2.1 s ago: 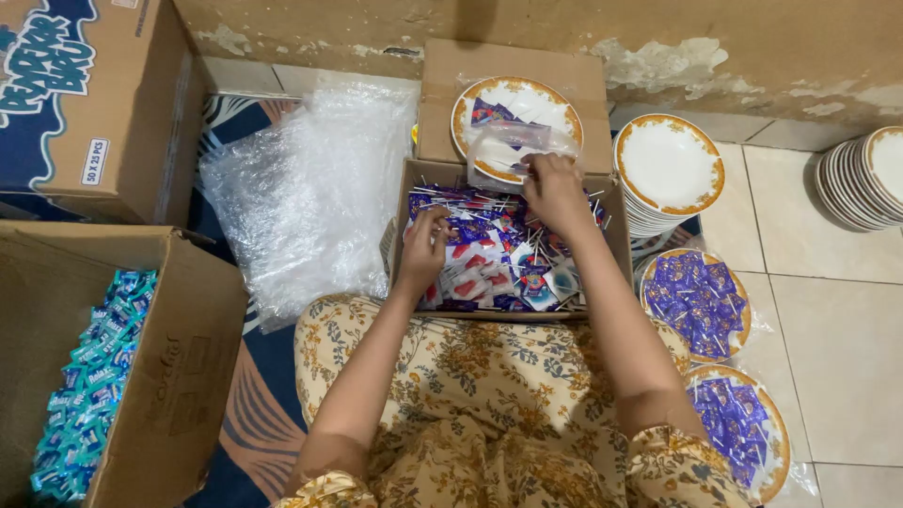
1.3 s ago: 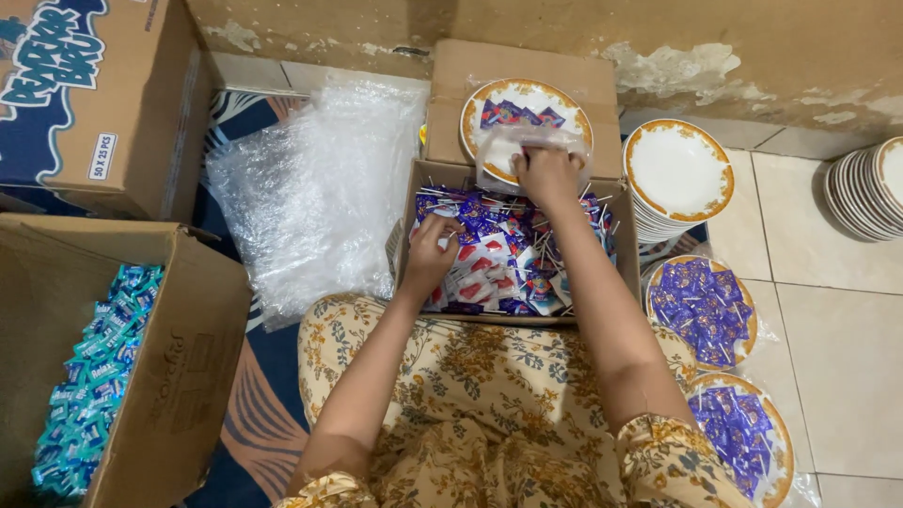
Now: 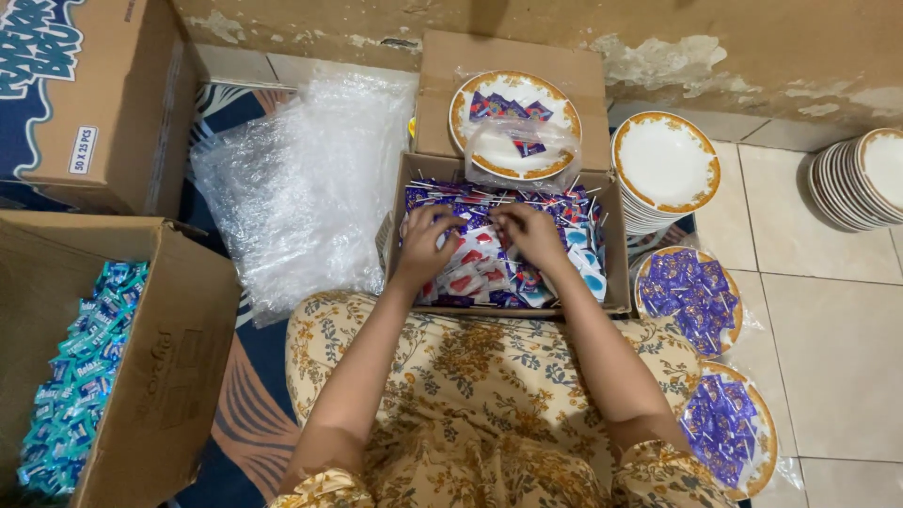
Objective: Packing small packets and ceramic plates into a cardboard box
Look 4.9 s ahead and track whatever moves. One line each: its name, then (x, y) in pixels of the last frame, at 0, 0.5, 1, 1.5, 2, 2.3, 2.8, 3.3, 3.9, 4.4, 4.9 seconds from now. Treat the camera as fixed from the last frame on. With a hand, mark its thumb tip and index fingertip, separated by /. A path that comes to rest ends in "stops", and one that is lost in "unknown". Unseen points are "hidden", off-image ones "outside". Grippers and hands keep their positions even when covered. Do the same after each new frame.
purple and red wrapped lollipop: hidden hidden (542, 244) (537, 198) (513, 139) (498, 133) (511, 146) (511, 146) hidden hidden hidden
purple and red wrapped lollipop: hidden hidden hidden (459, 196) (455, 193) (453, 190) (468, 207) (463, 203) (481, 174) (498, 149) (503, 156)
left hand: (455, 235)/(463, 223) (465, 248)/(471, 234) (487, 231)/(500, 217) (452, 200)/(454, 195) (447, 211)/(445, 193) (449, 209)/(444, 187) (468, 216)/(469, 192) (454, 203)/(459, 191) (514, 195)/(532, 174) (517, 189)/(523, 153) (510, 277)/(519, 259)
right hand: (498, 225)/(491, 217) (526, 276)/(525, 247) (535, 249)/(531, 233) (548, 188)/(549, 179) (495, 149)/(505, 133) (487, 154)/(482, 132) (491, 218)/(489, 206) (546, 152)/(543, 148) (531, 164)/(534, 153) (544, 245)/(539, 241) (552, 279)/(556, 249)

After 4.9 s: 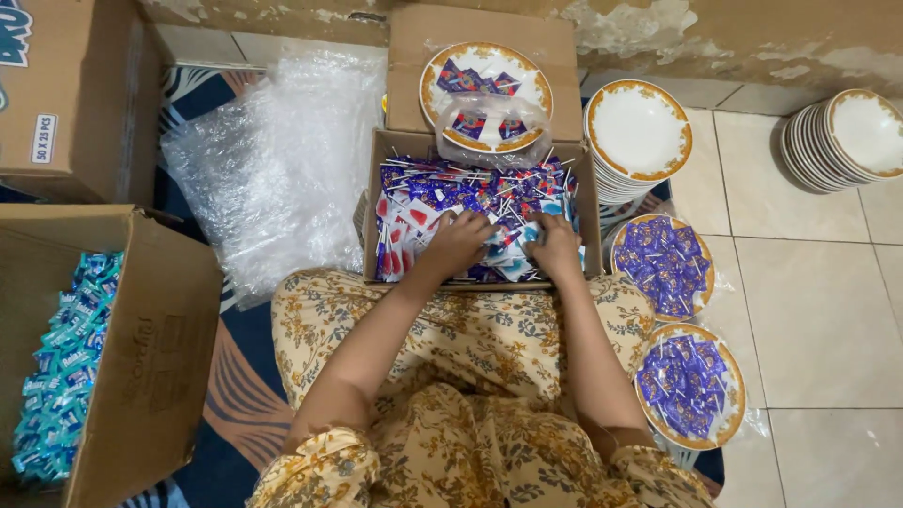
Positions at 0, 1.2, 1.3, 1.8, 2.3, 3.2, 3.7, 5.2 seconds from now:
blue lollipop in white-backed wrapper: (531, 234) (563, 207) (559, 207) stops
left hand: (485, 249)/(493, 230) (474, 204)/(488, 190) (473, 204)/(484, 189) (510, 166)/(512, 132) (482, 141)/(488, 135) (513, 162)/(499, 139) (509, 154)/(487, 135) (494, 205)/(496, 202)
right hand: (526, 248)/(529, 219) (562, 209)/(572, 196) (562, 208)/(574, 196) (547, 212)/(558, 198) (550, 210)/(560, 196) (548, 212)/(557, 198) (545, 211)/(553, 198) (560, 197)/(556, 192)

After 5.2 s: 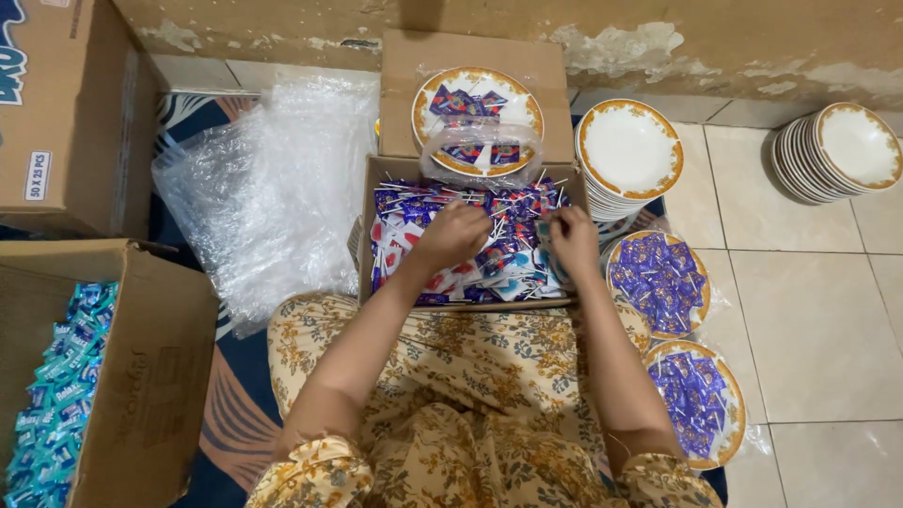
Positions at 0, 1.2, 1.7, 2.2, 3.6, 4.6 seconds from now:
purple and red wrapped lollipop: hidden (531, 214) (502, 174) hidden hidden hidden
left hand: (485, 231)/(488, 228) (449, 230)/(443, 215) (444, 228)/(439, 211) (446, 228)/(441, 210) (466, 261)/(474, 234) (467, 186)/(474, 174)
right hand: (551, 221)/(547, 216) (537, 198)/(546, 199) (485, 176)/(490, 166) (480, 159)/(500, 164) (508, 201)/(500, 195) (504, 266)/(512, 231)

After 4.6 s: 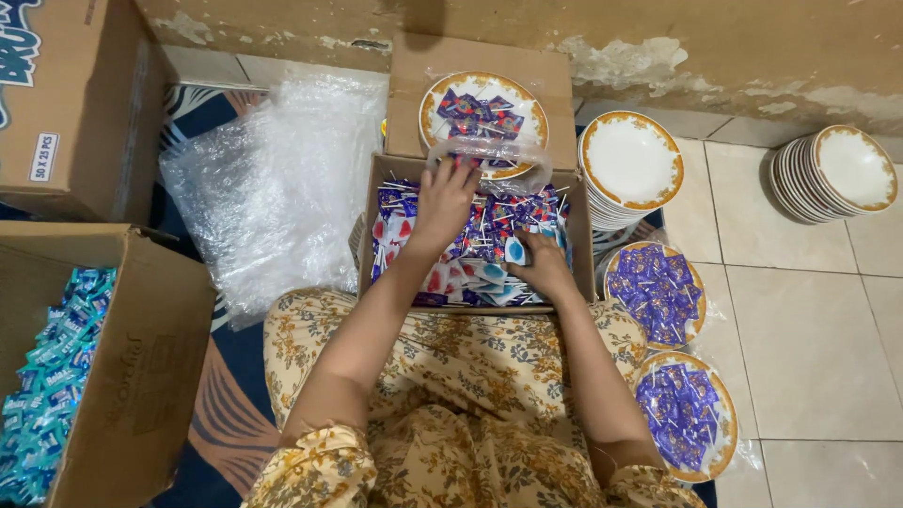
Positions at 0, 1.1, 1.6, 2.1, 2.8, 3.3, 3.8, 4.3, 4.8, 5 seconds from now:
left hand: (472, 187)/(480, 175) (505, 194)/(482, 160) (486, 158)/(478, 125) (482, 230)/(502, 215) (493, 172)/(478, 154) (518, 179)/(498, 168) (484, 199)/(497, 188) (487, 275)/(492, 259) (496, 189)/(504, 176) (492, 182)/(497, 173)
right hand: (505, 268)/(514, 234) (505, 266)/(514, 232) (513, 256)/(528, 232) (541, 231)/(536, 230) (521, 237)/(519, 234) (556, 239)/(559, 227) (534, 255)/(542, 230) (533, 244)/(536, 237) (536, 238)/(542, 231) (536, 238)/(541, 231)

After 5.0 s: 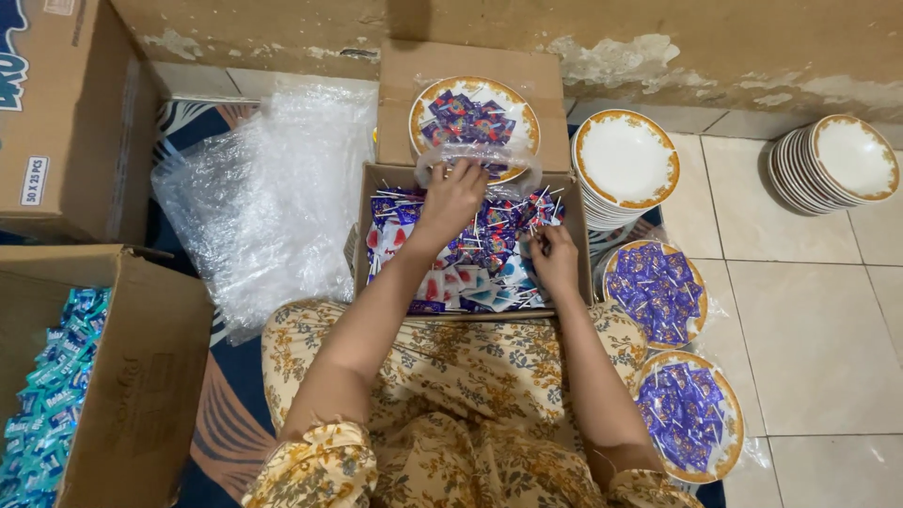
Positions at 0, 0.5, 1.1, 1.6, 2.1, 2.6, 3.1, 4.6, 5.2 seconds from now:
blue lollipop in white-backed wrapper: hidden (545, 222) (509, 214) (474, 169) hidden hidden hidden hidden hidden
left hand: (481, 187)/(487, 177) (494, 202)/(503, 169) (492, 222)/(493, 211) (467, 170)/(462, 170) (497, 189)/(488, 166) (493, 189)/(476, 168) (462, 247)/(471, 235) (442, 241)/(445, 234) (502, 226)/(516, 206)
right hand: (530, 241)/(534, 233) (548, 229)/(549, 215) (544, 230)/(552, 224) (533, 235)/(534, 226) (526, 242)/(523, 235) (545, 245)/(552, 223) (548, 233)/(548, 229) (515, 213)/(512, 211) (527, 247)/(525, 236)

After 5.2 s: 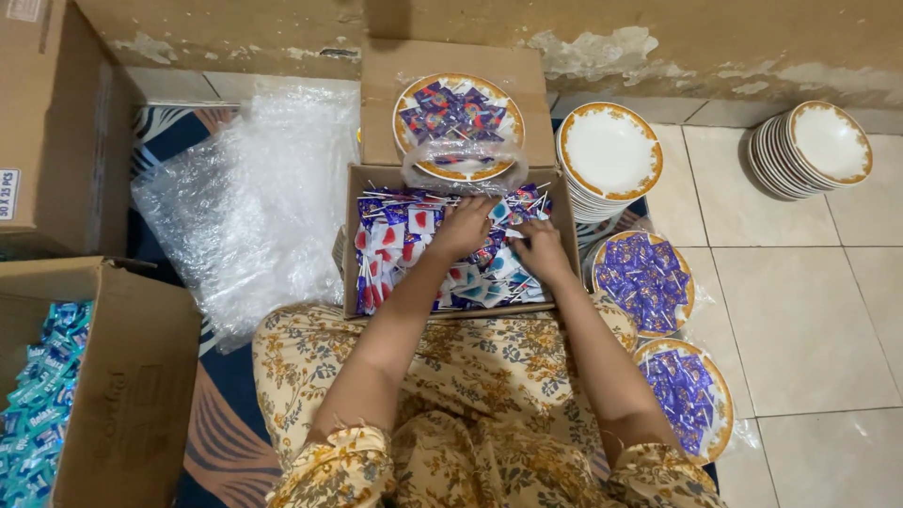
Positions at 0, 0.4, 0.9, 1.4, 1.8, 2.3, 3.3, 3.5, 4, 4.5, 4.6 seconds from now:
blue lollipop in white-backed wrapper: (499, 212) (449, 216) (418, 219) (415, 220) (447, 176) hidden hidden hidden hidden hidden hidden
purple and red wrapped lollipop: hidden (522, 223) (474, 170) hidden hidden hidden hidden hidden hidden hidden hidden
left hand: (489, 222)/(502, 202) (443, 222)/(441, 199) (405, 224)/(401, 208) (398, 221)/(393, 209) (440, 187)/(449, 182) (460, 212)/(460, 210) (474, 186)/(461, 164) (482, 180)/(455, 160) (449, 243)/(450, 233) (438, 229)/(437, 228) (429, 225)/(430, 222)
right hand: (514, 242)/(513, 231) (516, 239)/(518, 219) (479, 190)/(481, 164) (445, 183)/(451, 163) (514, 221)/(511, 217) (507, 232)/(506, 231) (517, 237)/(516, 232) (520, 242)/(520, 229) (517, 238)/(509, 221) (514, 232)/(513, 221) (507, 232)/(502, 218)

